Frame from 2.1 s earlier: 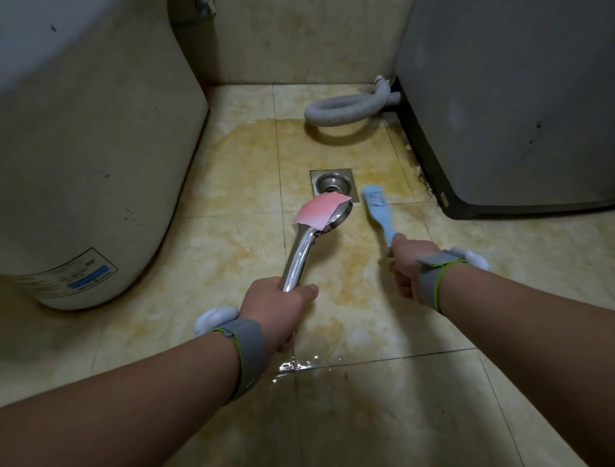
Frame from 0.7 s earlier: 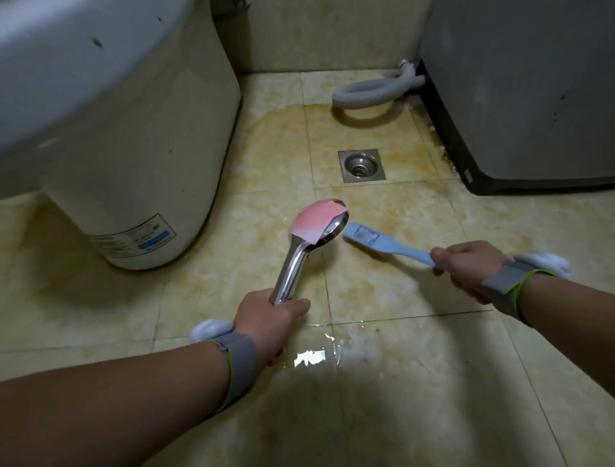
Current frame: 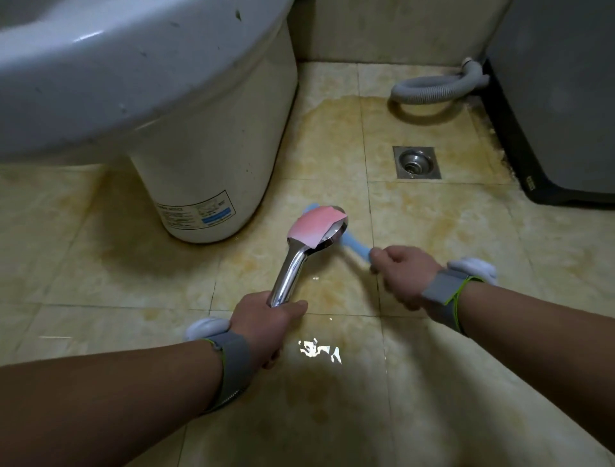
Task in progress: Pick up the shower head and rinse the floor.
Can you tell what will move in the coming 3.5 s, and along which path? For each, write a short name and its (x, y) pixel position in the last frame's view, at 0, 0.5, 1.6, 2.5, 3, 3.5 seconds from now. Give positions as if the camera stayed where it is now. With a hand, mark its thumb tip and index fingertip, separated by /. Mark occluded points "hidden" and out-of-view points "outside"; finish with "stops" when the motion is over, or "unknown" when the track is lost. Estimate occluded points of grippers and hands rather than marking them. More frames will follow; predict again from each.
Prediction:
chrome shower head with pink patch: (301, 247) (283, 241) (126, 273) (241, 218) (307, 178) (307, 163)
blue scrub brush with yellow bristles: (353, 243) (361, 227) (267, 266) (305, 237) (416, 185) (384, 161)
left hand: (306, 297)/(287, 316) (288, 294)/(268, 310) (130, 327)/(119, 349) (254, 268)/(241, 285) (325, 221)/(317, 233) (326, 203)/(319, 215)
right hand: (373, 247)/(373, 271) (381, 242)/(380, 264) (267, 285)/(273, 303) (331, 255)/(334, 269) (426, 197)/(423, 215) (395, 167)/(390, 181)

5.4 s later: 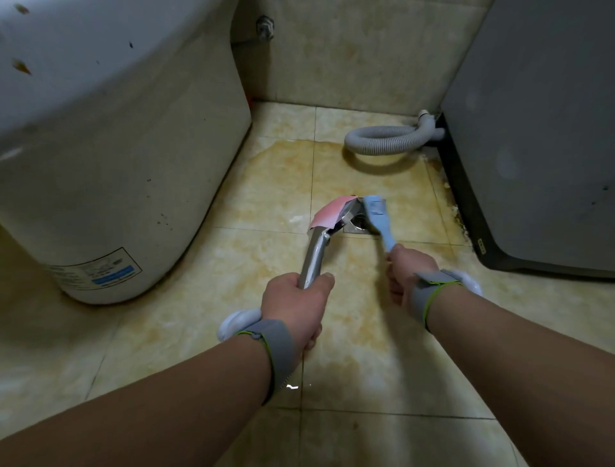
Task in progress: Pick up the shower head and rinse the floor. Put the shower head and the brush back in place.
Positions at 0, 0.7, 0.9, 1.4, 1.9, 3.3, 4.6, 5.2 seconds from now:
chrome shower head with pink patch: (322, 232) (320, 249) (340, 256) (340, 268) (323, 279) outside hidden hidden
blue scrub brush with yellow bristles: (383, 227) (393, 244) (381, 266) (383, 282) (398, 273) (61, 392) hidden hidden
left hand: (328, 272)/(317, 292) (325, 290)/(313, 312) (342, 301)/(329, 324) (343, 315)/(329, 337) (322, 330)/(308, 351) outside unknown
right hand: (392, 251)/(384, 262) (409, 264)/(397, 277) (402, 280)/(393, 297) (407, 301)/(398, 318) (418, 302)/(406, 317) (70, 421)/(80, 448) unknown

